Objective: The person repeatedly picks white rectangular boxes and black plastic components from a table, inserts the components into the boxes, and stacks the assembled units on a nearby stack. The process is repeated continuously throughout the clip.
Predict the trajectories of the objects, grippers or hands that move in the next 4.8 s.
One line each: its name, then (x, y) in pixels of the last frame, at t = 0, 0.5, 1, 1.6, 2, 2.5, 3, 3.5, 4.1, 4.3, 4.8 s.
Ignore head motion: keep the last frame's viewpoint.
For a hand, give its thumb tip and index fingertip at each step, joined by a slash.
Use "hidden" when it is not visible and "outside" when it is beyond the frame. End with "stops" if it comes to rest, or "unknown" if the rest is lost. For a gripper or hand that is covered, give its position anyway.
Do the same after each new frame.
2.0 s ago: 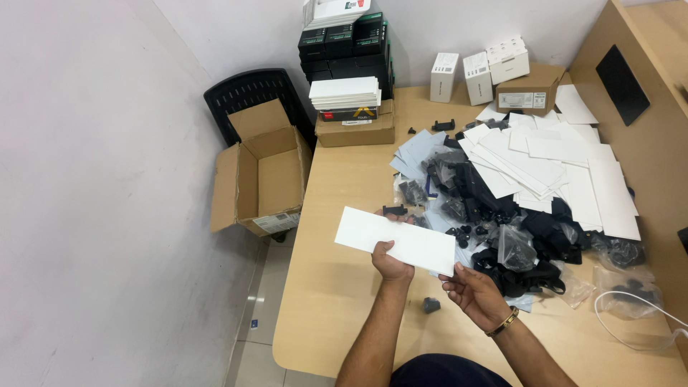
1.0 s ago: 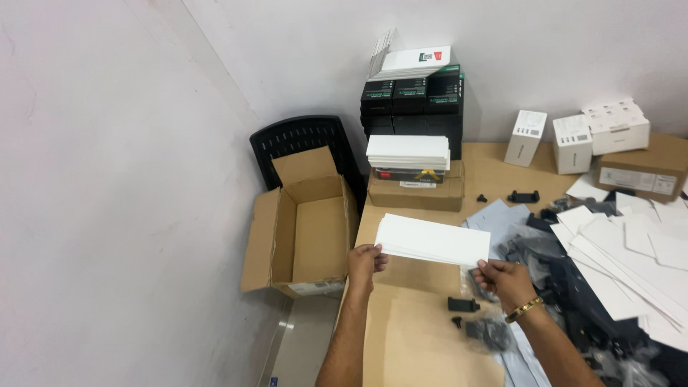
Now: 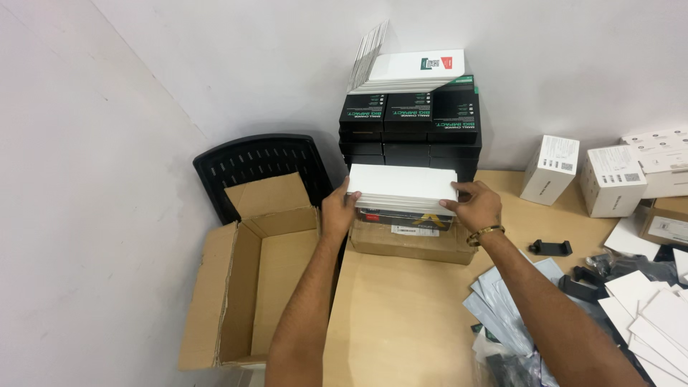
bunch of flat white cards: (403, 183) (429, 180) stops
left hand: (359, 192)/(346, 176) (415, 276)/(388, 246) outside outside outside outside outside outside outside outside outside
right hand: (440, 205)/(454, 188) (491, 281)/(506, 264) outside outside outside outside outside outside outside outside outside

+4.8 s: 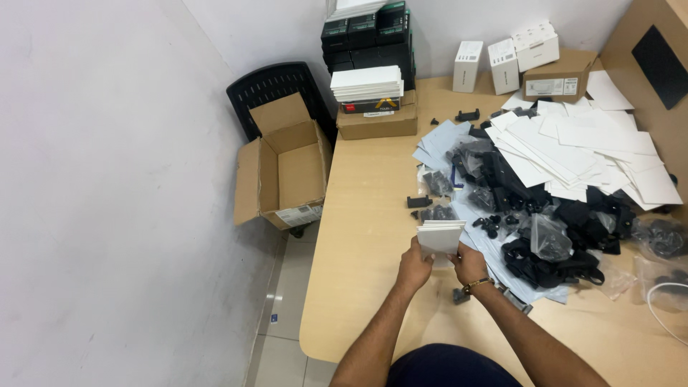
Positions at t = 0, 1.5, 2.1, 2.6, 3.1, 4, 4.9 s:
bunch of flat white cards: (440, 236) (439, 249) (445, 253) (444, 252) (443, 255) (431, 216) (432, 204)
left hand: (432, 255)/(420, 235) (422, 235)/(428, 230) (423, 235)/(432, 233) (423, 237)/(432, 235) (424, 237)/(432, 234) (405, 243)/(380, 224) (386, 223)/(392, 217)
right hand: (448, 255)/(451, 246) (452, 233)/(440, 236) (451, 256)/(450, 239) (455, 251)/(454, 241) (450, 256)/(454, 247) (484, 215)/(483, 219) (482, 210)/(479, 207)

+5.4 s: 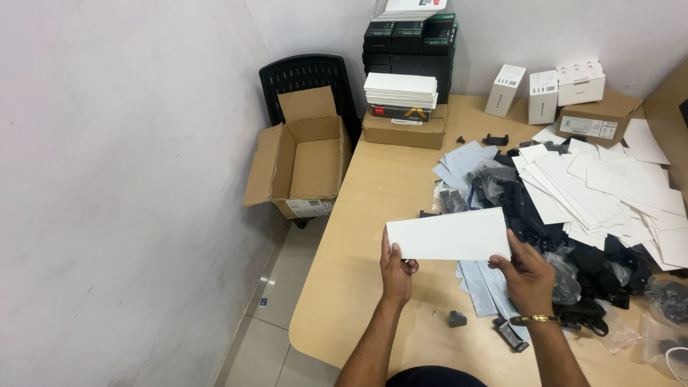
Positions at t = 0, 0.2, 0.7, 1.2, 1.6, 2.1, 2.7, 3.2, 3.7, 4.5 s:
bunch of flat white cards: (448, 235) (453, 238) (457, 253) (472, 259) (472, 262) (466, 268) (443, 262) (426, 259) (415, 176) (389, 83)
left hand: (394, 243)/(390, 225) (398, 245)/(397, 228) (404, 249)/(409, 233) (416, 258)/(426, 244) (414, 256)/(414, 243) (418, 255)/(416, 248) (400, 259)/(396, 257) (392, 259)/(379, 256) (386, 196)/(375, 180) (365, 98)/(357, 88)
right hand: (493, 257)/(507, 231) (498, 252)/(514, 243) (481, 283)/(522, 219) (474, 279)/(507, 232) (474, 286)/(510, 239) (468, 292)/(503, 245) (463, 276)/(473, 258) (473, 278)/(477, 274) (460, 203)/(464, 199) (418, 107)/(432, 96)

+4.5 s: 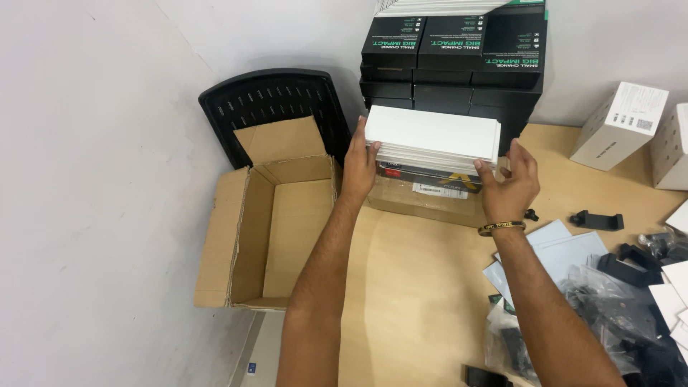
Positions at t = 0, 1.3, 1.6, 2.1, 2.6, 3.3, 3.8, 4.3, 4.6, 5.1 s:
bunch of flat white cards: (432, 132) (458, 139) stops
left hand: (378, 139)/(363, 117) outside outside outside outside outside outside outside outside outside
right hand: (479, 164)/(509, 145) outside outside outside outside outside outside outside outside outside

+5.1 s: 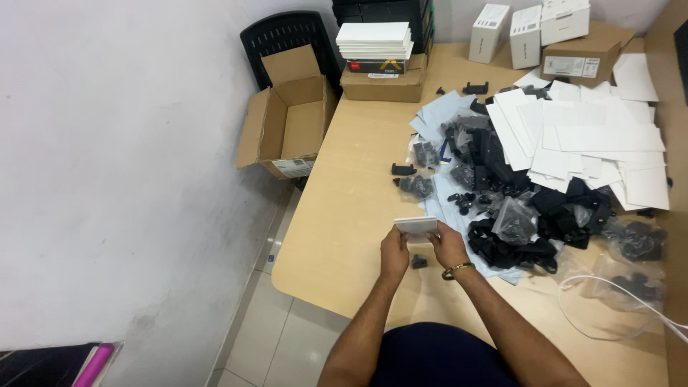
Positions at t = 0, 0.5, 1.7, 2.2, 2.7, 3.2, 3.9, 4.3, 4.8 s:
bunch of flat white cards: (417, 229) (410, 231) (413, 227) (402, 198) (378, 120) (369, 55) (381, 41) stops
left hand: (405, 235)/(405, 229) (398, 222)/(400, 219) (390, 223)/(373, 215) (364, 220)/(361, 216) (346, 131)/(345, 130) (343, 68)/(338, 63) (476, 190)/(476, 183) (522, 158)/(501, 153) (541, 132)/(503, 146)
right hand: (428, 237)/(431, 230) (421, 237)/(424, 231) (437, 209)/(439, 209) (452, 202)/(452, 204) (418, 135)/(422, 134) (398, 72)/(404, 74) (538, 191)/(560, 196) (534, 183)/(564, 185) (536, 178)/(565, 174)

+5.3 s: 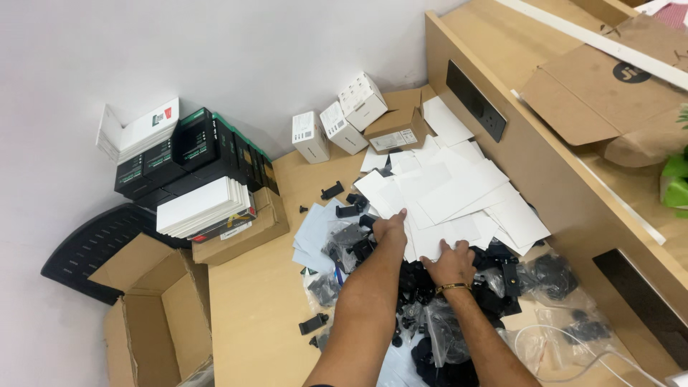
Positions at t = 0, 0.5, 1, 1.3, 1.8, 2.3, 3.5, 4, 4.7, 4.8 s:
bunch of flat white cards: (386, 202) (343, 251) (323, 354) (322, 375) outside (338, 386) (325, 375) (329, 383) (332, 377) (332, 378)
left hand: (406, 210)/(392, 216) (340, 255)/(330, 249) (319, 378)/(305, 362) outside/(294, 376) outside/(287, 375) outside/(315, 385) outside outside/(310, 384) outside/(305, 376) outside/(296, 380)
right hand: (421, 260)/(443, 243) (420, 261)/(437, 247) (332, 374)/(331, 345) (326, 382)/(323, 359) outside/(309, 357) (354, 355)/(341, 356) (330, 349)/(322, 340) (334, 386)/(331, 344) (336, 369)/(332, 355) (337, 365)/(333, 352)

